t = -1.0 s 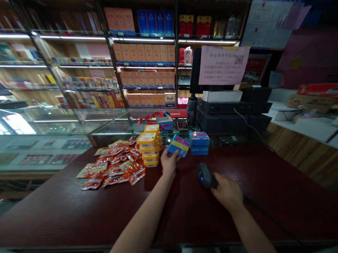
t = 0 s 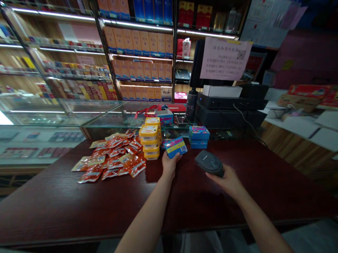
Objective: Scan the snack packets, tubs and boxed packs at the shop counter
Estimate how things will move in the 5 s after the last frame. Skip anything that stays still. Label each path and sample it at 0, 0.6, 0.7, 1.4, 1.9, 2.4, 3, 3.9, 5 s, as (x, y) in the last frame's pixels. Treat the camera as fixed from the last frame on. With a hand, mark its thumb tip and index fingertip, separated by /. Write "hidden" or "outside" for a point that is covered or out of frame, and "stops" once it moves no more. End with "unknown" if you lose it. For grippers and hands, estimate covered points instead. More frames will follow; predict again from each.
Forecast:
black barcode scanner: (209, 162) (204, 167) stops
blue and pink boxed pack: (176, 148) (181, 143) (178, 140) (170, 143) (170, 142) stops
blue and pink boxed pack: (199, 130) (199, 130) (199, 130) (199, 130) (199, 130) (199, 130) (199, 131) (175, 145) (179, 145)
left hand: (180, 153)/(174, 148) (178, 150)/(179, 147) (176, 147)/(178, 145) (177, 152)/(176, 146) (176, 152)/(175, 144) (186, 148)/(188, 140) (203, 135)/(203, 135) (178, 149)/(172, 147) (180, 149)/(176, 147)
right hand: (207, 173)/(206, 166) (211, 175)/(209, 168) (211, 175)/(209, 169) (214, 175)/(212, 170) (214, 176)/(212, 170) (212, 175)/(211, 171) (214, 177)/(211, 170) (210, 173)/(209, 167) (212, 173)/(211, 167)

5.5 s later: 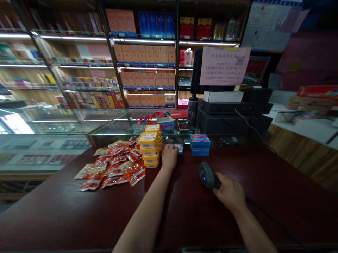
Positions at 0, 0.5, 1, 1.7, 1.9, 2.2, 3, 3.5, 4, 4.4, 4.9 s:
black barcode scanner: (208, 176) (208, 176) (208, 176) (207, 176) (206, 175) (206, 175) (205, 176) (209, 168) (209, 168) (209, 172) (210, 172)
blue and pink boxed pack: (200, 138) (200, 138) (200, 138) (200, 138) (200, 138) (200, 138) (179, 150) (175, 153) (175, 153) (182, 156) (180, 144)
left hand: (177, 153)/(178, 151) (182, 158)/(179, 148) (183, 159)/(179, 149) (184, 156)/(183, 147) (195, 153)/(198, 144) (204, 144)/(206, 139) (180, 154)/(176, 152) (177, 157)/(172, 154) (178, 157)/(173, 154) (183, 160)/(178, 157) (177, 148)/(182, 144)
right hand: (216, 185)/(214, 179) (217, 185)/(214, 179) (217, 186)/(215, 179) (216, 185)/(214, 179) (216, 185)/(214, 179) (216, 186)/(213, 178) (216, 186)/(212, 178) (205, 178)/(208, 176) (206, 178)/(209, 179) (216, 179)/(215, 172) (215, 180)/(215, 174)

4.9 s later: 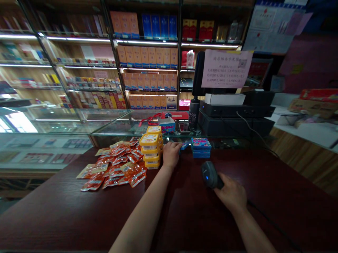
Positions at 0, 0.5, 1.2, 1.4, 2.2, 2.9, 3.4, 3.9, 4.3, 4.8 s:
blue and pink boxed pack: (181, 146) (175, 148) (172, 147) stops
blue and pink boxed pack: (201, 142) (201, 142) (201, 142) (201, 142) (200, 142) (176, 156) (177, 157) (177, 157) (178, 157) (184, 144)
left hand: (179, 149)/(183, 145) (180, 157)/(180, 150) (178, 158)/(179, 149) (178, 157)/(178, 148) (204, 147)/(205, 148) (178, 160)/(174, 156) (179, 162)/(175, 157) (180, 162)/(175, 157) (180, 162)/(176, 158) (179, 151)/(181, 146)
right hand: (216, 183)/(216, 177) (216, 184)/(216, 178) (216, 185)/(216, 179) (216, 184)/(216, 179) (218, 185)/(216, 180) (215, 185)/(213, 180) (204, 183)/(207, 179) (205, 182)/(208, 181) (212, 185)/(213, 180) (218, 187)/(215, 179)

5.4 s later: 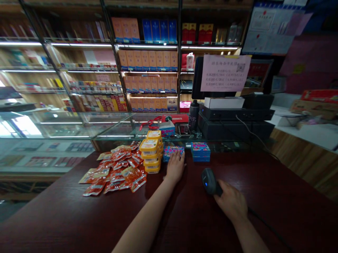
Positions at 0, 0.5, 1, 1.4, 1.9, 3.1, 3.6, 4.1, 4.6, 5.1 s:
blue and pink boxed pack: (201, 147) (201, 147) (201, 147) (199, 145) (189, 154) (177, 159) (182, 162) (178, 148) (173, 148) (173, 148)
left hand: (184, 163)/(184, 153) (178, 160)/(177, 150) (194, 159)/(197, 151) (201, 152)/(204, 151) (184, 157)/(186, 154) (180, 165)/(176, 163) (184, 167)/(181, 164) (174, 150)/(177, 150) (177, 157)/(179, 150) (175, 154)/(180, 149)
right hand: (218, 192)/(216, 184) (218, 192)/(216, 185) (217, 192)/(216, 185) (218, 191)/(216, 184) (217, 191)/(216, 185) (205, 188)/(207, 186) (215, 189)/(214, 182) stops

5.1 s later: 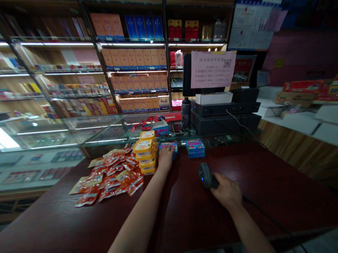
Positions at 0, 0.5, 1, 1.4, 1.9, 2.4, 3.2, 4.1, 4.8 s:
blue and pink boxed pack: (195, 144) (195, 144) (195, 144) (193, 144) (186, 151) (174, 159) (174, 159) (172, 141) (167, 146)
left hand: (170, 153)/(175, 147) (169, 153)/(172, 147) (185, 156)/(189, 149) (195, 152)/(197, 150) (183, 155)/(184, 153) (177, 166)/(173, 162) (178, 166)/(174, 163) (170, 147)/(172, 146) (176, 154)/(175, 146)
right hand: (213, 183)/(211, 177) (213, 184)/(211, 177) (213, 184)/(211, 177) (214, 185)/(211, 178) (214, 186)/(211, 178) (205, 186)/(205, 179) (203, 186)/(206, 183) (214, 185)/(212, 178) (214, 185)/(212, 179)

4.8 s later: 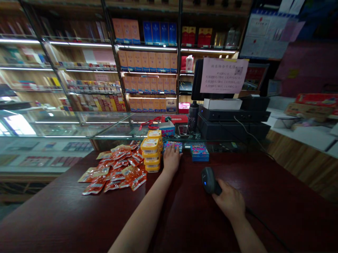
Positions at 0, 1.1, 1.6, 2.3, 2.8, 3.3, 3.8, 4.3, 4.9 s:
blue and pink boxed pack: (200, 150) (199, 148) (194, 152) (178, 161) (179, 161) (185, 164) (184, 149) (175, 145) (172, 145)
left hand: (181, 155)/(180, 147) (199, 158)/(203, 153) (192, 159)/(194, 157) (184, 168)/(178, 163) (186, 168)/(180, 163) (187, 170)/(184, 166) (179, 153)/(181, 152) (179, 153)/(180, 149) (183, 154)/(180, 143)

